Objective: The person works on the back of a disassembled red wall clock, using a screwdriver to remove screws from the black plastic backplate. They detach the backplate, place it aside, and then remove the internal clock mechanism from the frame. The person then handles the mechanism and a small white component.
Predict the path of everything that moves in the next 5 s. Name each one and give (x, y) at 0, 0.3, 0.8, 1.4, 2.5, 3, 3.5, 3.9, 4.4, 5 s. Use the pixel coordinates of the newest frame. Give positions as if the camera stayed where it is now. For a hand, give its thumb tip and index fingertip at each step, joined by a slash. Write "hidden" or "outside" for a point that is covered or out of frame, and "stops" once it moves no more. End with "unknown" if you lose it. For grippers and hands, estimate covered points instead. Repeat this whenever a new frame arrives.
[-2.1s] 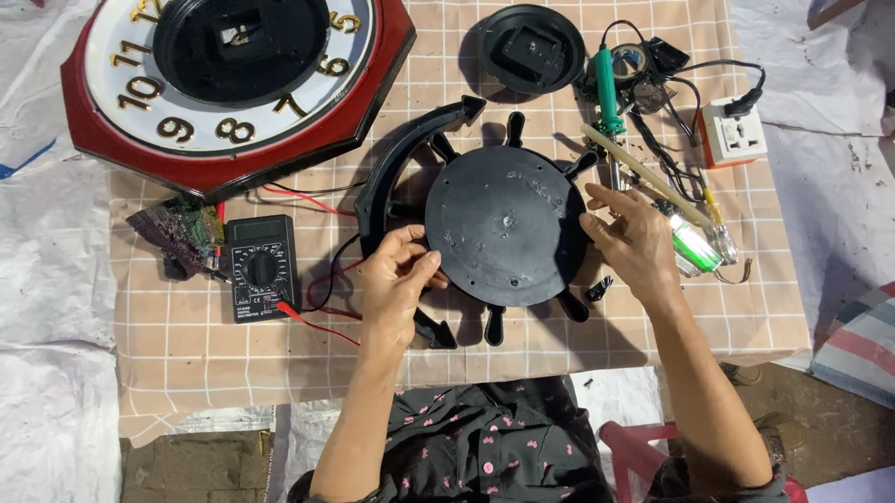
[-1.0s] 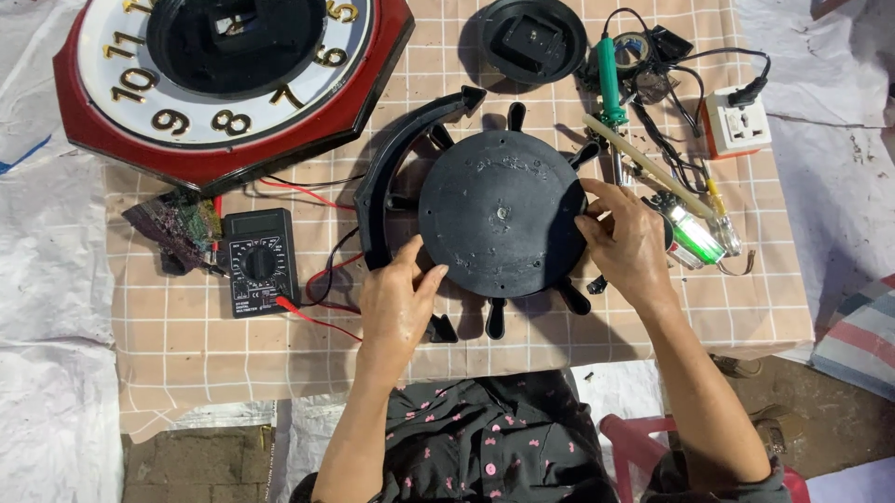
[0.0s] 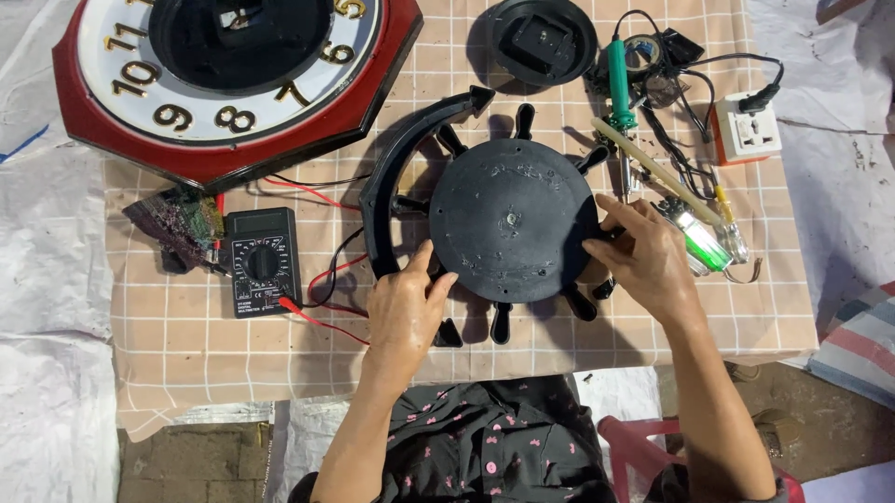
large round black backplate: (510, 219) (509, 215) (514, 214) (522, 213) (518, 205) (516, 210) (512, 218) (523, 222) (552, 178) (552, 178)
round black mount with square cutout: (540, 41) (540, 41) (540, 41) (540, 41) (540, 41) (540, 41) (543, 28) (577, 41) (511, 237) (526, 235)
left hand: (451, 278)/(427, 244) (453, 281)/(429, 244) (447, 263)/(426, 229) (447, 270)/(428, 232) (469, 280)/(422, 225) (468, 281)/(422, 224) (464, 277)/(424, 229) (452, 271)/(425, 226) (466, 270)/(403, 182) (462, 246)/(452, 216)
right hand: (587, 249)/(597, 204) (580, 267)/(596, 198) (585, 278)/(600, 205) (589, 267)/(596, 200) (576, 274)/(592, 200) (562, 100)/(556, 41) (556, 67)/(551, 34) (599, 80)/(590, 48) (586, 290)/(553, 264) (569, 261)/(589, 212)

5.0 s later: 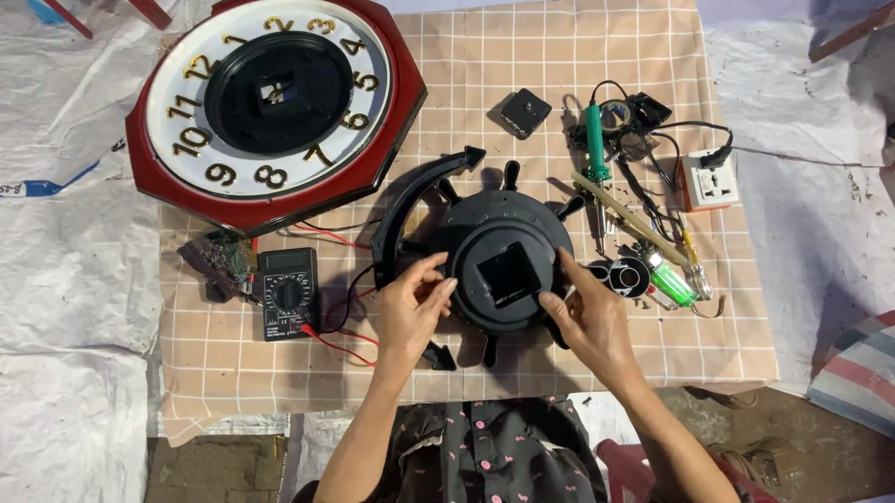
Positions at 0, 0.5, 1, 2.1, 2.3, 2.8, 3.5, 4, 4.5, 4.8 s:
round black mount with square cutout: (506, 274) (495, 325) (501, 253) stops
square black clock mechanism: (526, 110) (526, 110) (526, 110) (526, 110) (517, 110) (541, 207) (536, 284) (413, 251) (403, 280) (392, 281)
AA battery: hidden hidden hidden hidden hidden hidden hidden (408, 280) (402, 307) (396, 309)
left hand: (453, 283)/(445, 258) (443, 332)/(439, 304) (452, 256)/(449, 238) (439, 300)/(428, 270) (408, 320)/(397, 291) (450, 301)/(446, 265) (499, 290)/(509, 242) (377, 263)/(392, 228) (369, 291)/(388, 258) (364, 293)/(381, 260)
right hand: (542, 296)/(561, 254) (519, 373)/(551, 293) (522, 298)/(552, 234) (525, 139)/(550, 90) (511, 135)/(535, 94) (548, 222)/(530, 209) (522, 317)/(548, 261) (586, 277)/(591, 250) (493, 301)/(501, 274) (495, 292)/(505, 269)

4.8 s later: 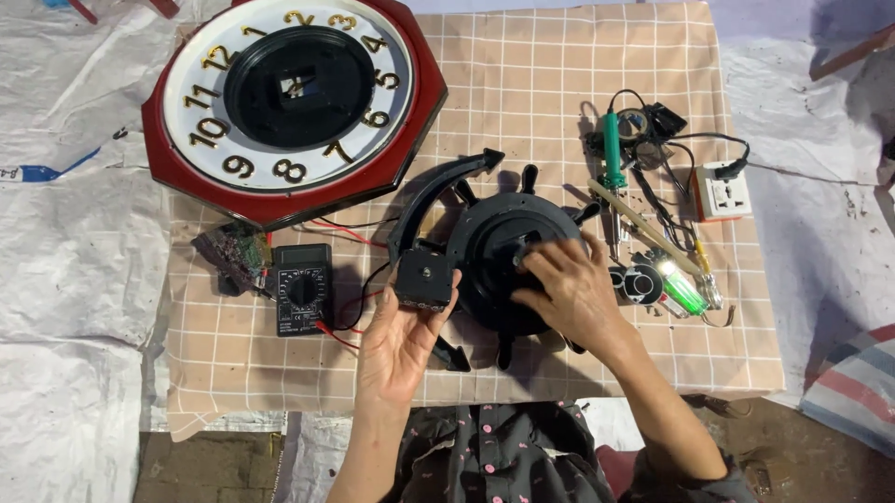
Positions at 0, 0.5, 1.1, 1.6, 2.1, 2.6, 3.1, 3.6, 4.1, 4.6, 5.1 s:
round black mount with square cutout: (516, 258) (521, 255) (539, 103) stops
square black clock mechanism: (425, 278) (432, 273) (437, 289) (490, 272) (529, 276) (563, 300) (672, 377) (693, 392) (685, 381) (620, 340) (538, 306)
AA battery: (421, 306) (429, 303) (439, 316) (487, 297) (500, 317) (480, 264) (651, 242) (682, 264) (674, 268) (674, 268) hidden
clear plastic mechanism cover: hidden hidden hidden hidden hidden (557, 303) (661, 383) (681, 398) (673, 386) (613, 349) (544, 312)
left hand: (390, 289)/(407, 257) (400, 288)/(416, 251) (405, 298)/(427, 253) (451, 271)/(484, 271) (480, 278)/(500, 287) (482, 261)/(482, 241) (656, 254)/(660, 243) (671, 264)/(683, 253) (652, 282)/(666, 268) (584, 293)/(625, 292) (509, 293)/(532, 262)
right hand: (515, 293)/(527, 271) (504, 305)/(516, 282) (522, 141)/(530, 114) (500, 340)/(500, 261) (544, 273)/(538, 260) (581, 293)/(572, 286) (693, 385)/(677, 369) (715, 404)/(697, 391) (706, 392)/(687, 374) (644, 335)/(635, 307) (529, 347)/(573, 283)

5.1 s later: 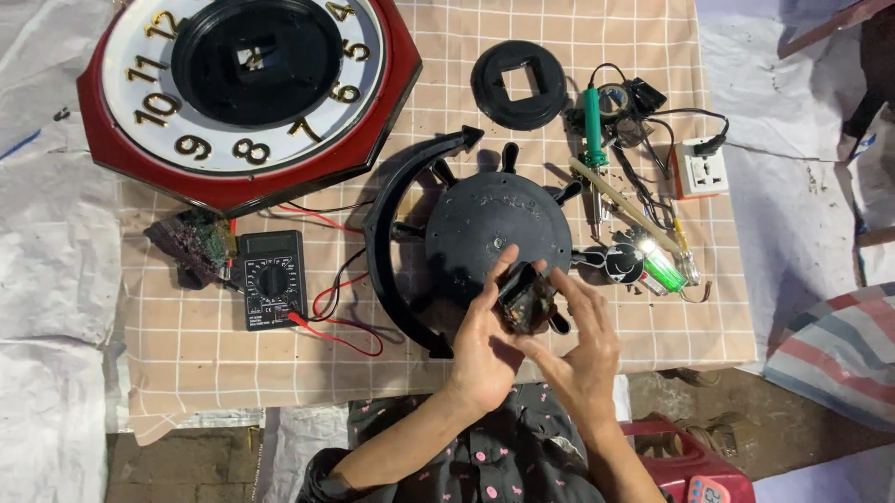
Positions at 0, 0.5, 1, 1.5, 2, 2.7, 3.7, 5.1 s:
square black clock mechanism: (524, 298) (508, 297) (504, 293) (480, 285) (439, 294) (483, 291) (521, 265) (501, 261)
clear plastic mechanism cover: (530, 303) (522, 302) (610, 291) (673, 338) (667, 330) hidden (669, 316) (669, 316)
small black gear retaining plate: hidden hidden (513, 302) (492, 295) (453, 303) (489, 303) (525, 279) hidden
small copper coil assembly: hidden hidden (492, 304) (466, 297) (427, 308) (469, 300) (505, 269) (488, 257)
small translucent white gear: hidden hidden (504, 293) (479, 286) (439, 294) (483, 291) (521, 266) (502, 261)
left hand: (493, 284)/(515, 250) (482, 284)/(515, 262) (475, 271)/(510, 254) (449, 267)/(477, 248) (410, 280)/(438, 257) (455, 260)/(493, 254) (487, 247)/(496, 225) (505, 280)/(503, 267)
right hand: (515, 339)/(558, 271) (504, 324)/(536, 270) (634, 307)/(597, 271) (719, 333)/(687, 320) (707, 333)/(676, 328) (647, 315)/(659, 292) (526, 292)/(532, 232) (515, 271)/(511, 260)

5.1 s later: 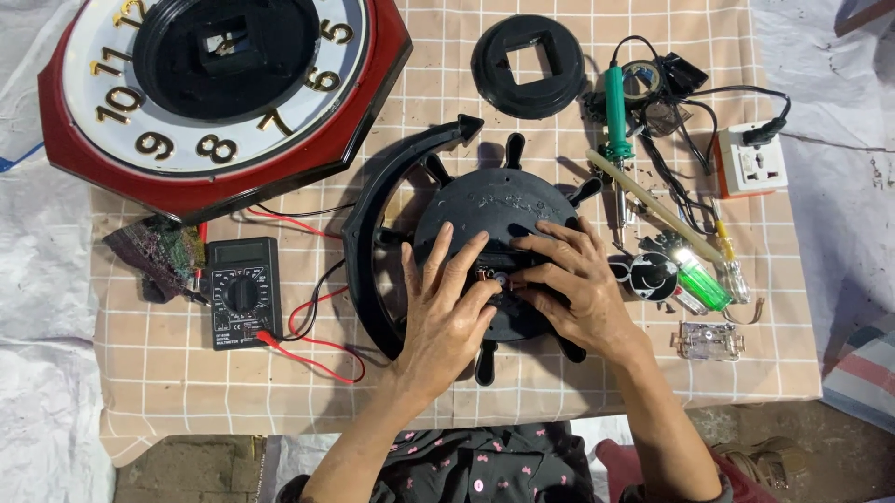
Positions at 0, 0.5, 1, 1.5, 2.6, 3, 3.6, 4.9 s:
small black gear retaining plate: hidden hidden (511, 297) hidden (652, 349) (635, 337) hidden (643, 345)
small copper coil assembly: (484, 274) (483, 274) (482, 282) (481, 290) (497, 300) (478, 290) (476, 284) hidden
small translucent white gear: (501, 278) (503, 276) (683, 354) (728, 373) hidden hidden hidden hidden
left hand: (504, 301)/(501, 286) (509, 301)/(504, 290) (499, 298)/(501, 297) (582, 347)/(584, 347) (505, 316)/(506, 297) (491, 340)/(462, 263) (487, 316)/(478, 258) (491, 317)/(486, 252)
right hand: (515, 291)/(511, 278) (533, 281)/(526, 278) (695, 359)/(687, 349) (744, 380)/(731, 371) (682, 355)/(689, 358) (647, 327)/(651, 330) (616, 348)/(619, 337) (505, 296)/(497, 286)

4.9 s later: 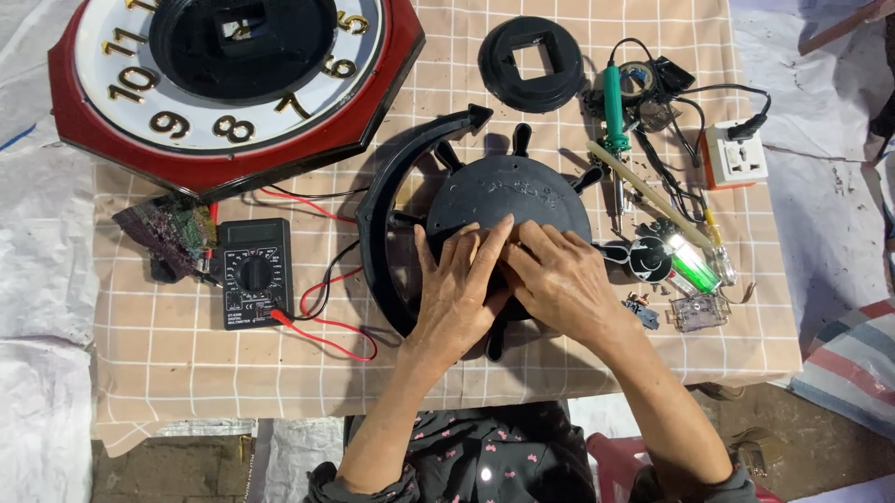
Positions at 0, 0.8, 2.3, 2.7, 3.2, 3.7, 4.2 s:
square black clock mechanism: (501, 265) (514, 261) (520, 259) (516, 262) (534, 278) (555, 295) (564, 313)
small copper coil assembly: hidden (679, 343) (624, 319) (624, 319) hidden hidden hidden
left hand: (505, 290)/(508, 221) (515, 295)/(510, 225) (517, 292)/(515, 226) (519, 289)/(513, 226) (540, 305)/(523, 237) (575, 347)/(542, 248) (579, 356)/(556, 276)
right hand: (519, 270)/(512, 259) (677, 347)/(692, 335) (530, 269)/(529, 268) (539, 265)/(539, 262) (581, 285)/(570, 260) (587, 308)/(582, 286) (596, 328)/(604, 307)

